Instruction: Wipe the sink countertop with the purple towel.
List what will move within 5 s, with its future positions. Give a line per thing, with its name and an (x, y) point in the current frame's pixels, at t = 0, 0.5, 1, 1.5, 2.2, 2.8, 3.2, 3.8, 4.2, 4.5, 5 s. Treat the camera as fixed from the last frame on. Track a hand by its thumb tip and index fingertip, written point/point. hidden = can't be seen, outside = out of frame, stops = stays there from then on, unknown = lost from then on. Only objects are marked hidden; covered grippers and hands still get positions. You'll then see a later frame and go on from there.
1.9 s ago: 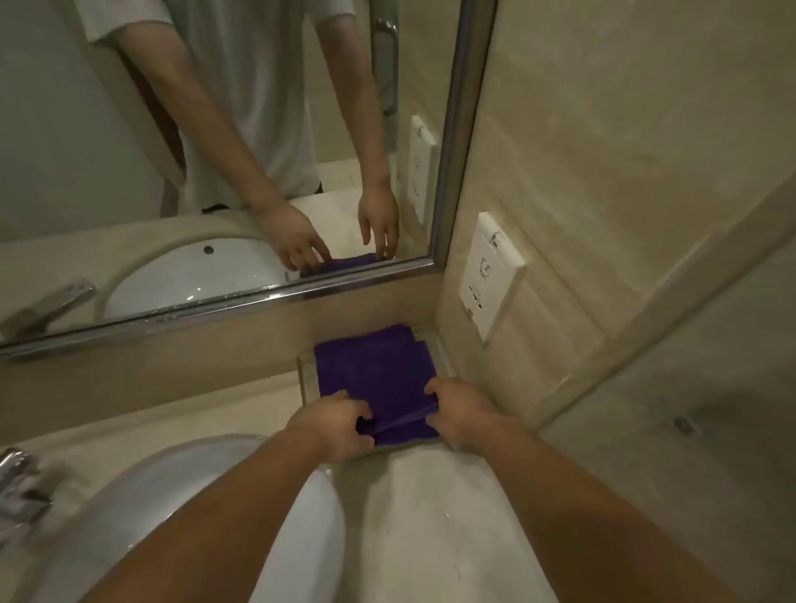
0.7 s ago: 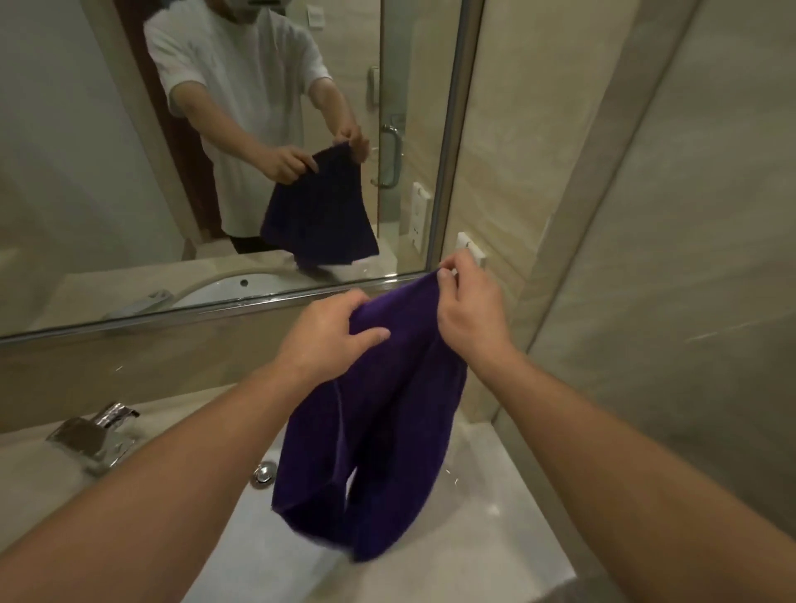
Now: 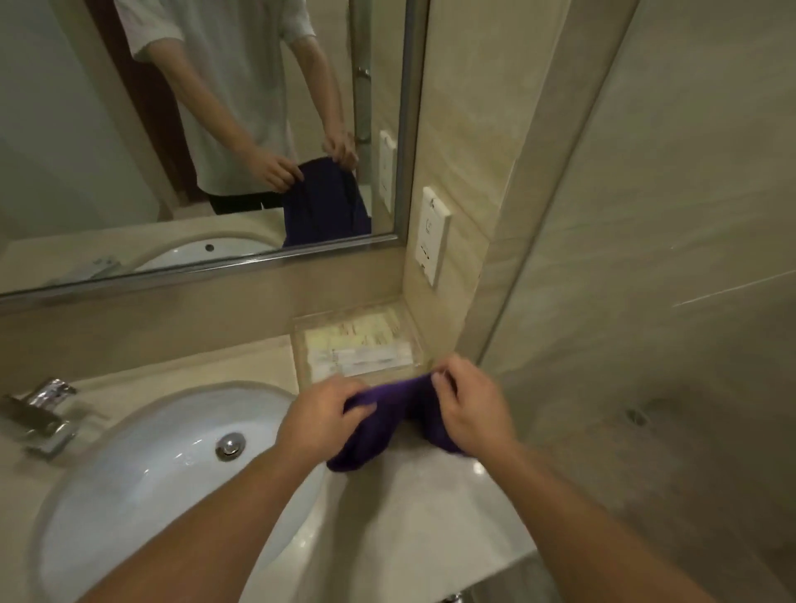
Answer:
purple towel: (396, 414) (402, 455) (399, 424) (391, 444) (380, 421) (421, 455) (459, 516) (347, 579) outside outside outside
left hand: (370, 402)/(370, 406) (398, 470)/(367, 421) (392, 445)/(376, 415) (389, 448)/(377, 423) (368, 398)/(367, 386) (415, 445)/(405, 425) (454, 502)/(444, 482) (336, 573)/(332, 542) outside outside outside
right hand: (437, 375)/(434, 380) (412, 443)/(438, 396) (423, 431)/(445, 393) (396, 464)/(402, 413) (381, 405)/(383, 389) (426, 452)/(428, 424) (464, 516)/(467, 479) (348, 580)/(355, 533) outside outside outside

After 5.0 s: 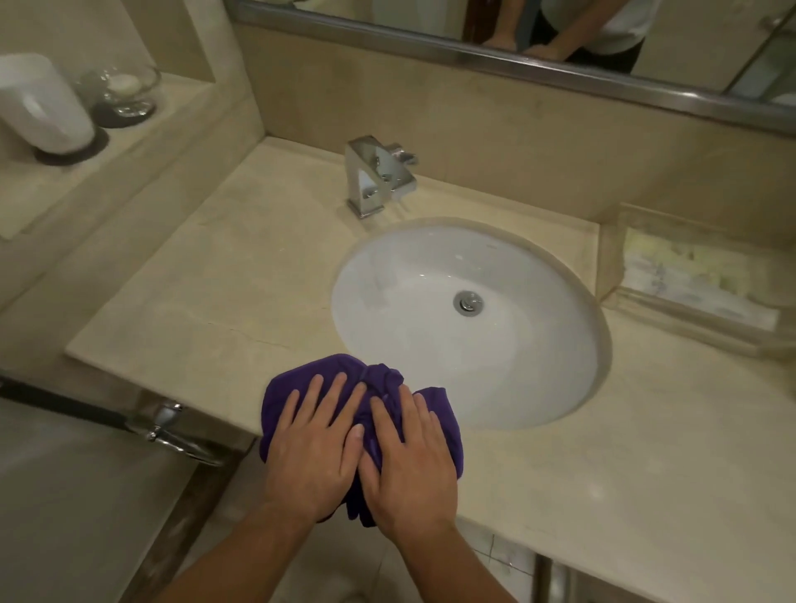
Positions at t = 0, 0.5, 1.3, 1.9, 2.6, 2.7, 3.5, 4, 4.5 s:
purple towel: (363, 433) (530, 497) (773, 582) (683, 423) (691, 404) (708, 424) (774, 597) (709, 509) (703, 419)
left hand: (352, 416)/(351, 398) (530, 475)/(501, 451) (766, 557)/(721, 516) (680, 394)/(661, 371) (693, 367)/(672, 343) (712, 394)/(688, 368) (777, 591)/(744, 546) (712, 480)/(697, 450) (723, 373)/(707, 347)
right hand: (367, 444)/(381, 406) (541, 506)/(543, 460) (769, 597)/(782, 546) (694, 414)/(703, 391) (707, 386)/(718, 363) (724, 411)/(734, 386) outside (727, 501)/(734, 475) (723, 394)/(731, 377)

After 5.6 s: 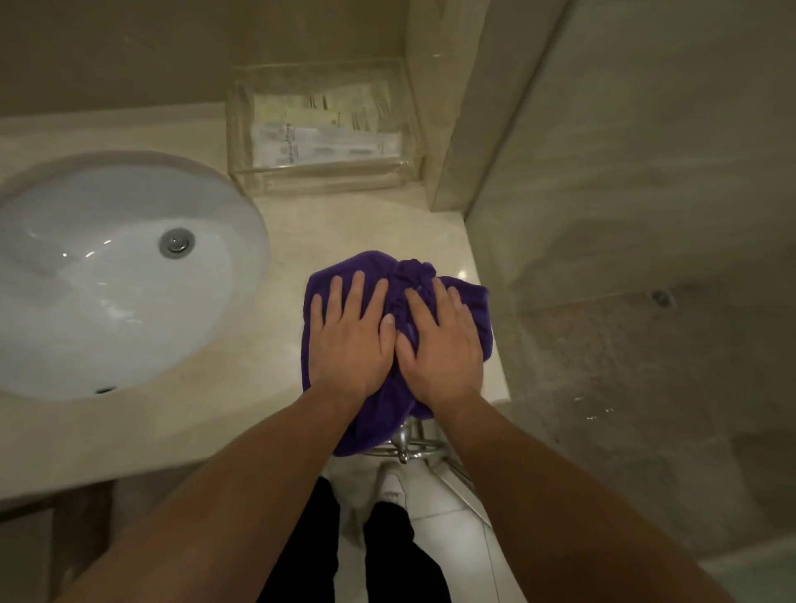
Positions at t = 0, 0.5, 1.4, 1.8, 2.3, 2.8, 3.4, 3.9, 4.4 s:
purple towel: (393, 346) (417, 361) (397, 248) (396, 249) (388, 315) (427, 367) (402, 368) (214, 403) (47, 438)
left hand: (386, 313)/(377, 279) (409, 344)/(400, 308) (397, 217)/(395, 194) (395, 219)/(395, 194) (379, 290)/(373, 258) (428, 348)/(418, 308) (400, 355)/(397, 316) (189, 398)/(200, 353) (7, 440)/(31, 395)
right hand: (400, 326)/(414, 293) (426, 359)/(441, 323) (411, 233)/(429, 215) (409, 232)/(426, 212) (396, 306)/(412, 274) (444, 367)/(457, 333) (413, 366)/(433, 338) (214, 399)/(246, 362) (29, 440)/(82, 393)

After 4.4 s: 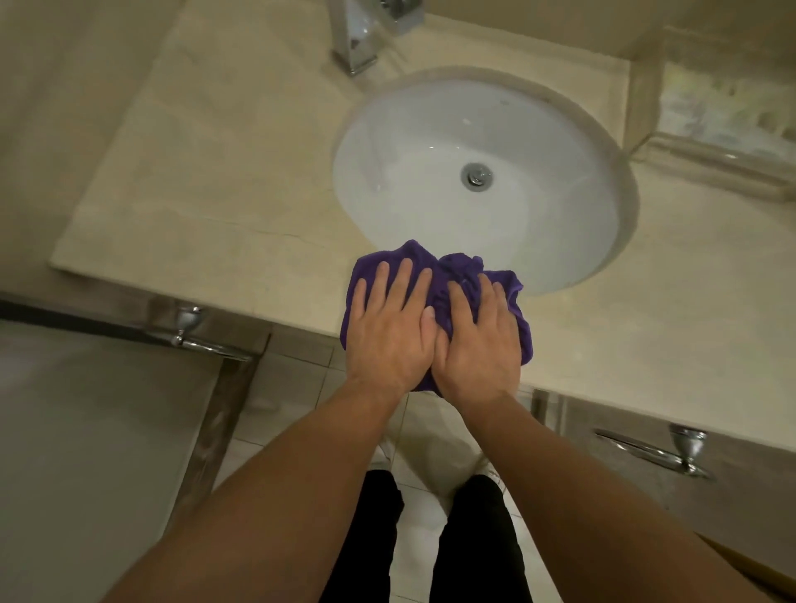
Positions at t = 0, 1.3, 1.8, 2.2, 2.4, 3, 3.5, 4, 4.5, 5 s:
purple towel: (435, 316) (253, 211) (240, 131) (237, 102) (238, 87) (252, 38) (254, 27) (270, 45) (269, 91) (264, 148)
left hand: (425, 305)/(419, 273) (237, 177)/(245, 158) (227, 97)/(236, 85) (226, 68)/(235, 59) (227, 52)/(237, 43) outside outside (262, 9)/(266, 2) (261, 53)/(269, 43) (252, 114)/(260, 98)
right hand: (440, 312)/(458, 288) (256, 187)/(278, 167) (240, 101)/(265, 91) (240, 76)/(264, 70) (240, 59)/(265, 58) (256, 11)/(281, 11) outside (274, 15)/(299, 8) (276, 68)/(297, 56) (268, 123)/(287, 107)

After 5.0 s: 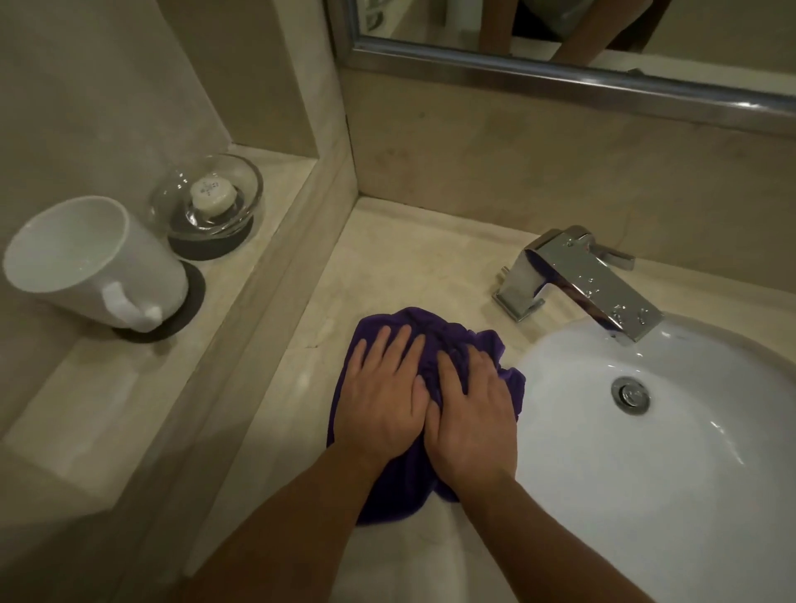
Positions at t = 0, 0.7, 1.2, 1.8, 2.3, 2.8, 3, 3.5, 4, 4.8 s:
purple towel: (423, 410) (355, 550) (317, 558) (341, 438) (387, 334) (401, 272) (403, 260) (403, 249) (397, 303) (377, 465)
left hand: (415, 376)/(414, 342) (345, 518)/(357, 459) (301, 536)/(321, 479) (332, 401)/(342, 363) (378, 307)/(388, 273) (393, 248)/(403, 219) (395, 232)/(403, 206) (395, 217)/(400, 202) (387, 267)/(392, 250) (374, 422)/(387, 391)
right hand: (433, 389)/(445, 356) (366, 545)/(391, 492) (318, 567)/(352, 517) (352, 420)/(371, 387) (391, 320)/(402, 282) (405, 254)/(420, 231) (408, 240)/(423, 220) (410, 229)/(423, 210) (405, 282)/(419, 258) (391, 449)/(415, 412)

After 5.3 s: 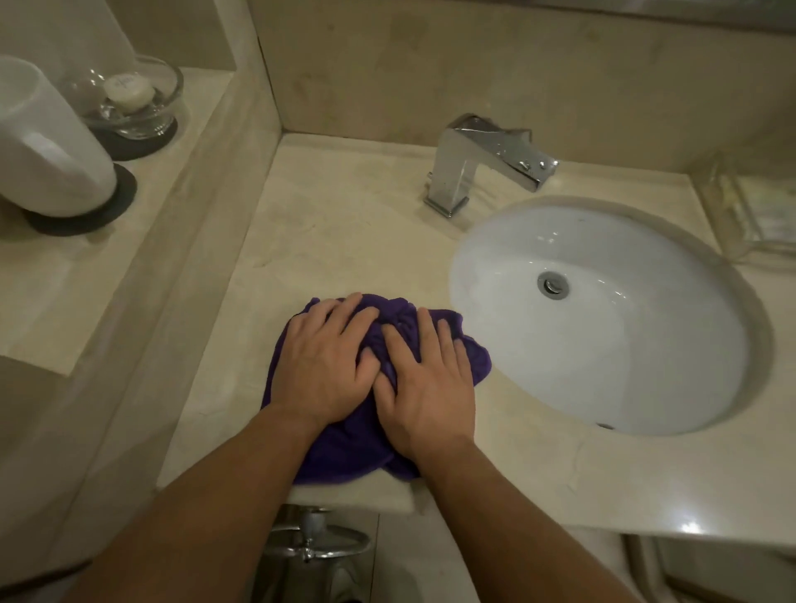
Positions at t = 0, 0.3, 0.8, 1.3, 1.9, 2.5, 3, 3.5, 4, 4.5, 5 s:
purple towel: (371, 385) (447, 437) (616, 481) outside outside outside outside outside outside outside outside
left hand: (364, 347)/(367, 316) (448, 399)/(450, 352) (617, 456)/(598, 407) outside/(774, 418) outside outside outside outside outside outside outside
right hand: (381, 363)/(391, 326) (466, 418)/(472, 375) (635, 478)/(632, 431) outside outside outside outside outside outside outside outside

